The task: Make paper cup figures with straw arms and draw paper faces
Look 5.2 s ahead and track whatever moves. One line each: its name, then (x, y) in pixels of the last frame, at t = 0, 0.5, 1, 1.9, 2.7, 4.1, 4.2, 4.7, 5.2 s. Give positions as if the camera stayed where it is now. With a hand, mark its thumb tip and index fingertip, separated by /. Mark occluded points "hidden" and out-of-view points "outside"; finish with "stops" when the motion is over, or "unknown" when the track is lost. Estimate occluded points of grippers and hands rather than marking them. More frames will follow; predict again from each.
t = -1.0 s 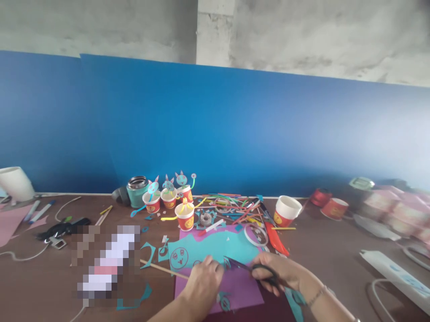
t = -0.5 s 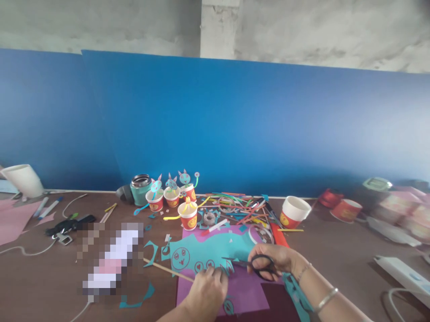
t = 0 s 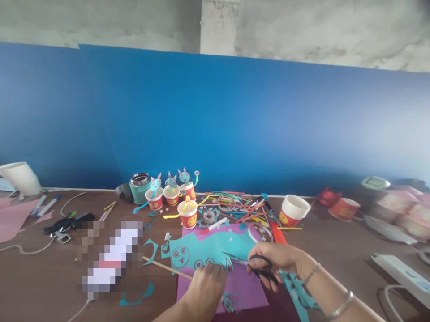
black-handled scissors: (250, 264) (251, 261) (249, 259) (248, 260) (235, 257) (232, 256) (232, 255) (225, 252) (226, 237)
large teal paper sheet with drawn face: (215, 248) (216, 248) (215, 248) (217, 249) (213, 247) (244, 275) (244, 275) (240, 280) (235, 278)
teal paper piece with drawn hearts and ears: hidden hidden hidden hidden hidden (218, 267) (216, 267) (215, 274) (208, 245)
left hand: (219, 284)/(223, 281) (215, 283)/(222, 279) (215, 281)/(221, 279) (217, 283)/(221, 280) (220, 286)/(223, 284) (213, 258)/(213, 276) (212, 257)/(211, 275) (213, 269)/(210, 283) (204, 241)/(206, 264)
right hand: (248, 264)/(251, 276) (245, 250)/(249, 272) (243, 249)/(249, 270) (250, 263)/(248, 272) (237, 259)/(235, 264) (234, 258)/(229, 264) (233, 256)/(226, 262) (230, 256)/(224, 262) (225, 251)/(219, 239)

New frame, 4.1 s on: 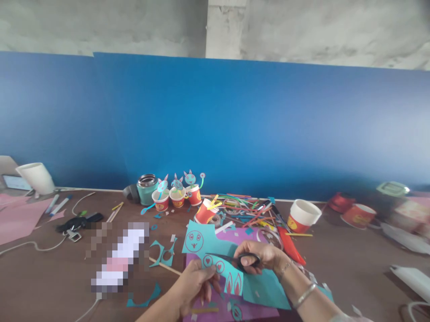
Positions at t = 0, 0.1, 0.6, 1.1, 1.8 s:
black-handled scissors: (239, 261) (238, 261) (232, 258) (233, 241) (225, 262)
large teal paper sheet with drawn face: (252, 282) (252, 283) (247, 288) (242, 285) (242, 285)
teal paper piece with drawn hearts and ears: (224, 273) (223, 272) (221, 280) (214, 249) (202, 232)
left hand: (220, 262)/(219, 281) (218, 262)/(218, 280) (219, 274)/(216, 288) (211, 245)/(213, 268) (203, 229)/(209, 242)
right hand: (241, 264)/(236, 270) (240, 261)/(233, 268) (237, 261)/(231, 267) (232, 256)/(225, 244) (217, 271)/(221, 270)

